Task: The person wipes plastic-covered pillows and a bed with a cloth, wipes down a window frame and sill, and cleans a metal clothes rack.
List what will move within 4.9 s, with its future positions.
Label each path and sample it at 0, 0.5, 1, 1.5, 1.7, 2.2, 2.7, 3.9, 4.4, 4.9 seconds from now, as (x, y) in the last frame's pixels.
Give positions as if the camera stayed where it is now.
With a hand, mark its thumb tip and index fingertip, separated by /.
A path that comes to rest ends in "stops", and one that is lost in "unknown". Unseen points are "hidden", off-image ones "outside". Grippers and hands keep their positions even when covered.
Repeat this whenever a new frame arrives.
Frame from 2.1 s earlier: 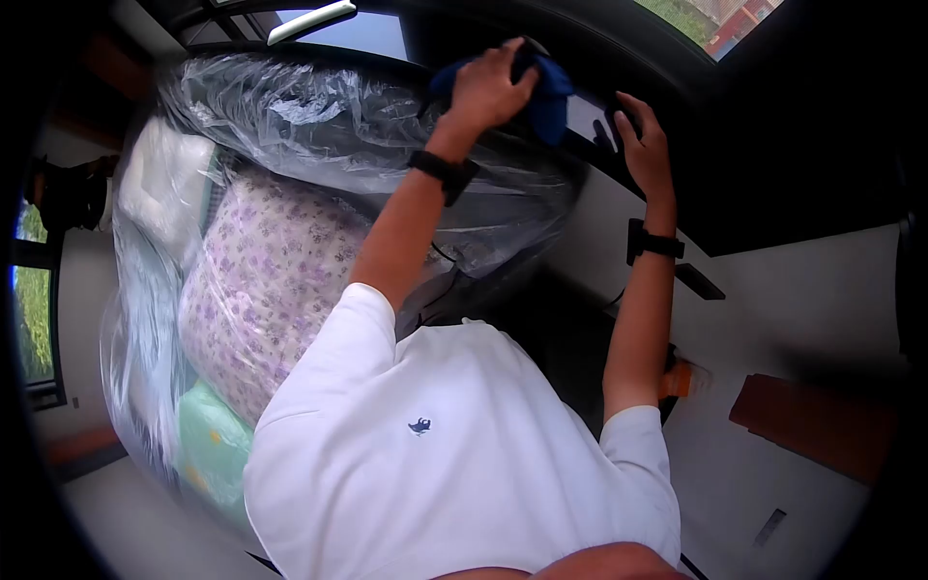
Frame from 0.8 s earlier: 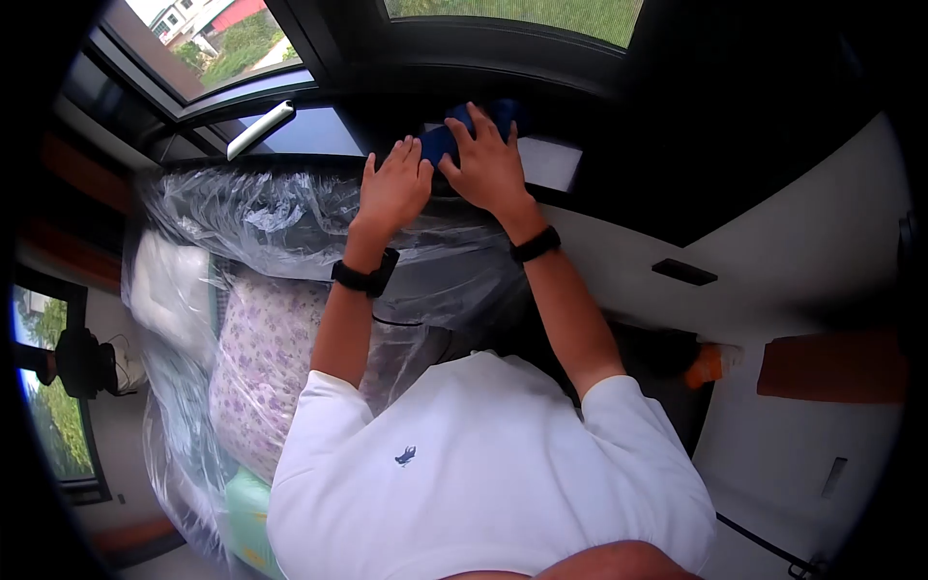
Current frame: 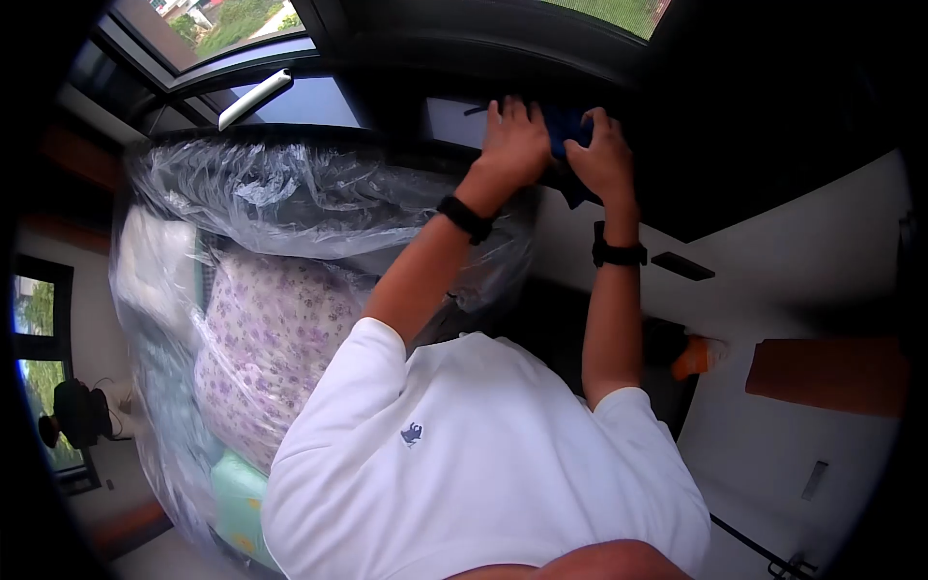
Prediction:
blue and grey cleaning cloth: (563, 138) (534, 142) (634, 186) (619, 172) (614, 203) (852, 201) (775, 179) (718, 170) (695, 33) (695, 56)
left hand: (536, 135)/(529, 100) (512, 166)/(501, 94) (621, 183)/(628, 129) (605, 202)/(604, 143) (598, 220)/(598, 159) (827, 136)/(845, 104) (745, 170)/(758, 140) (717, 195)/(697, 158) (685, 55)/(674, 12) (693, 61)/(672, 31)
right hand: (576, 138)/(590, 116) (535, 171)/(542, 141) (627, 222)/(639, 197) (626, 190)/(635, 170) (620, 234)/(633, 212) (829, 241)/(864, 233) (750, 204)/(784, 171) (684, 206)/(737, 172) (677, 63)/(718, 49) (687, 56)/(722, 52)

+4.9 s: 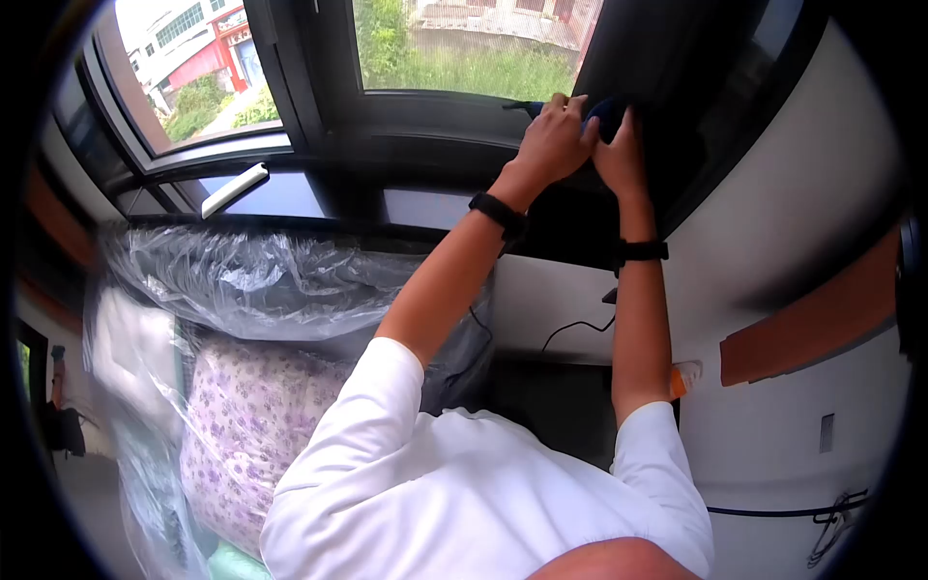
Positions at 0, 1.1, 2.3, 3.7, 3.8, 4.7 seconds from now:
blue and grey cleaning cloth: (597, 116) (515, 189) (420, 205) (551, 235) (570, 236) (503, 258)
left hand: (595, 121)/(577, 101) (502, 191)/(485, 178) (402, 204)/(379, 185) (529, 225)/(537, 199) (553, 228)/(563, 205) (488, 243)/(482, 207)
right hand: (591, 118)/(619, 105) (538, 203)/(550, 161) (443, 223)/(447, 213) (562, 237)/(561, 223) (578, 239)/(579, 224) (519, 293)/(525, 273)

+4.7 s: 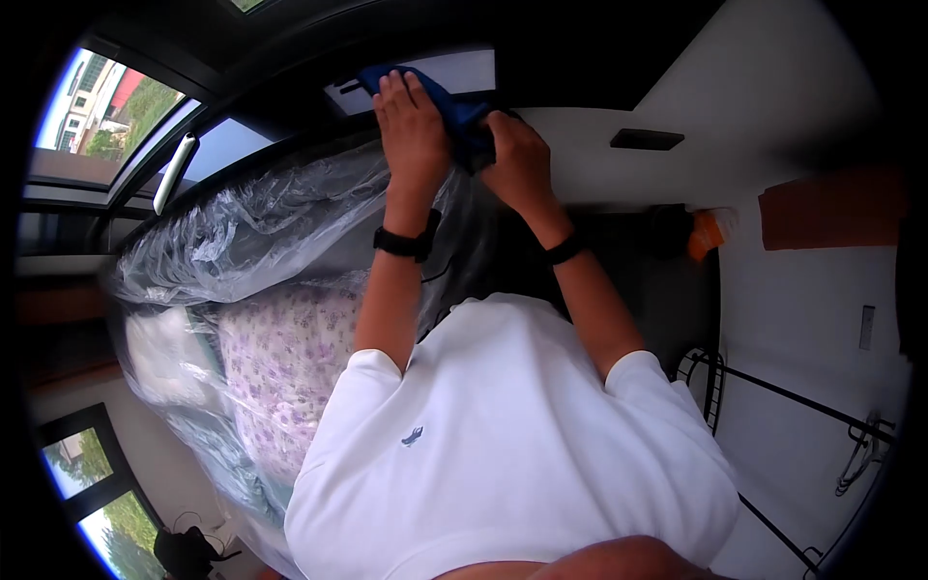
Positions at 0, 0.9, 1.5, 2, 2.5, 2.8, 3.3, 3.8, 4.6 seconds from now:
blue and grey cleaning cloth: (458, 119) (436, 106) (345, 138) (584, 116) (669, 248) (731, 425) (710, 494) (721, 459) (784, 448)
left hand: (435, 107)/(410, 68) (401, 113)/(370, 68) (291, 150)/(246, 130) (551, 106)/(543, 58) (642, 208)/(640, 203) (726, 430)/(741, 426) (724, 486)/(725, 469) (739, 460)/(733, 454) (791, 433)/(795, 422)
right hand: (494, 156)/(492, 130) (452, 133)/(474, 93) (395, 170)/(400, 118) (548, 165)/(570, 119) (668, 298)/(693, 270) (723, 411)/(748, 417) (715, 499)/(718, 491) (709, 479)/(716, 475) (779, 453)/(776, 447)

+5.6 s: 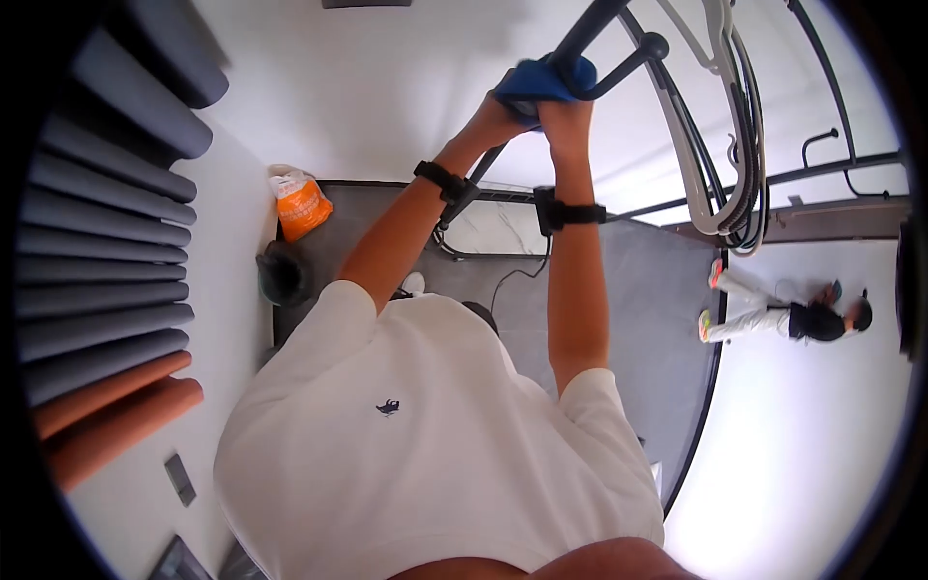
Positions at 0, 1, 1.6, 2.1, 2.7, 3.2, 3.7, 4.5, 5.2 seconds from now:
blue and grey cleaning cloth: (544, 84) (515, 109) (484, 181) (537, 137) (496, 187) (534, 146) (533, 131) (587, 98) (636, 215)
left hand: (548, 122)/(534, 71) (522, 144)/(521, 139) (472, 197)/(469, 189) (523, 172)/(525, 151) (492, 206)/(495, 196) (517, 151)/(533, 106) (527, 141)/(540, 97) (574, 70)/(570, 41) (618, 197)/(623, 197)
right hand: (532, 81)/(543, 60) (503, 91)/(508, 92) (481, 174)/(488, 165) (565, 110)/(546, 96) (514, 163)/(497, 155) (521, 118)/(523, 100) (510, 122)/(514, 113) (604, 115)/(618, 100) (660, 227)/(660, 215)

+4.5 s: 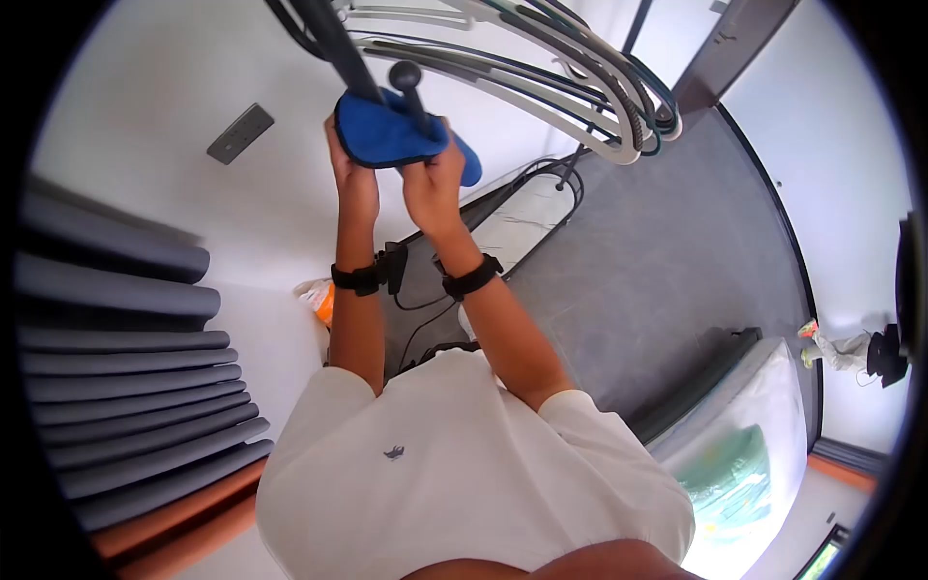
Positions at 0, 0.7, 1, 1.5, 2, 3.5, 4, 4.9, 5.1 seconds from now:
blue and grey cleaning cloth: (392, 133) (516, 183) (565, 201) (603, 168) (567, 221) (636, 198) (542, 195) (544, 219) (536, 239)
left hand: (365, 125)/(357, 101) (499, 177)/(513, 170) (546, 212)/(551, 190) (584, 180)/(580, 113) (554, 223)/(561, 199) (546, 227)/(548, 163) (548, 205)/(551, 199) (543, 210)/(543, 192) (551, 209)/(560, 183)
right hand: (406, 137)/(413, 114) (526, 184)/(525, 172) (569, 197)/(592, 179) (632, 171)/(684, 149) (569, 238)/(580, 213) (686, 161)/(682, 127) (540, 127)/(561, 115) (577, 181)/(605, 176) (568, 213)/(590, 208)

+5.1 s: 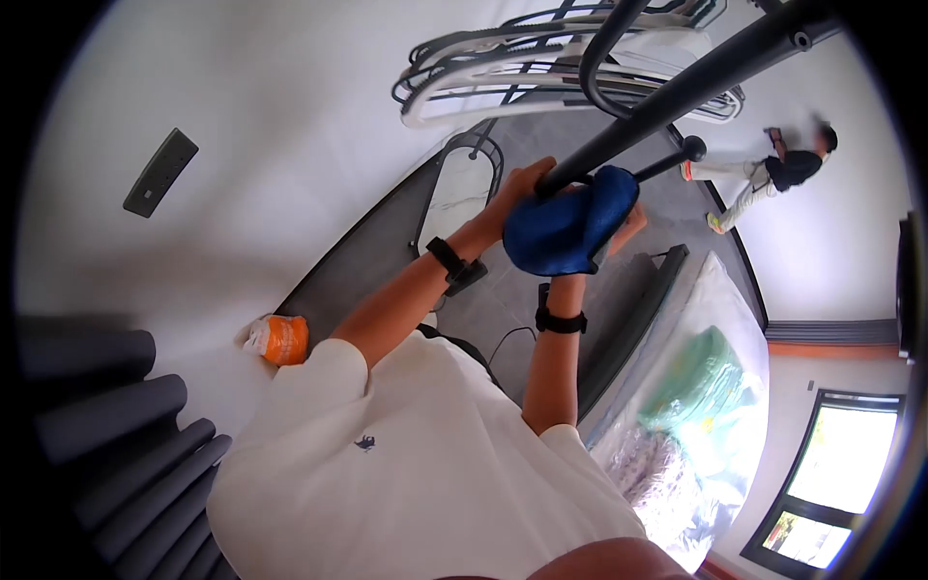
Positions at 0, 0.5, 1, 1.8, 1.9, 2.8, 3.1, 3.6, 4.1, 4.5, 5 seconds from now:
blue and grey cleaning cloth: (570, 225) (537, 187) (553, 135) (596, 158) (600, 173) (599, 177) (556, 201) (544, 174) (465, 184) (454, 166) (422, 216)
left hand: (566, 194)/(564, 168) (496, 200)/(539, 159) (499, 129)/(507, 100) (529, 97)/(555, 92) (533, 125)/(573, 121) (561, 163)/(576, 147) (552, 187)/(563, 186) (537, 188)/(538, 170) (460, 205)/(461, 191) (457, 211)/(460, 182) (439, 227)/(438, 222)
right hand: (597, 197)/(616, 191) (567, 202)/(590, 174) (579, 163)/(619, 148) (601, 180)/(620, 171) (613, 185)/(637, 183) (599, 176)/(622, 151) (547, 188)/(574, 178) (538, 171)/(535, 160) (461, 177)/(468, 160) (449, 151)/(449, 140) (410, 210)/(413, 190)

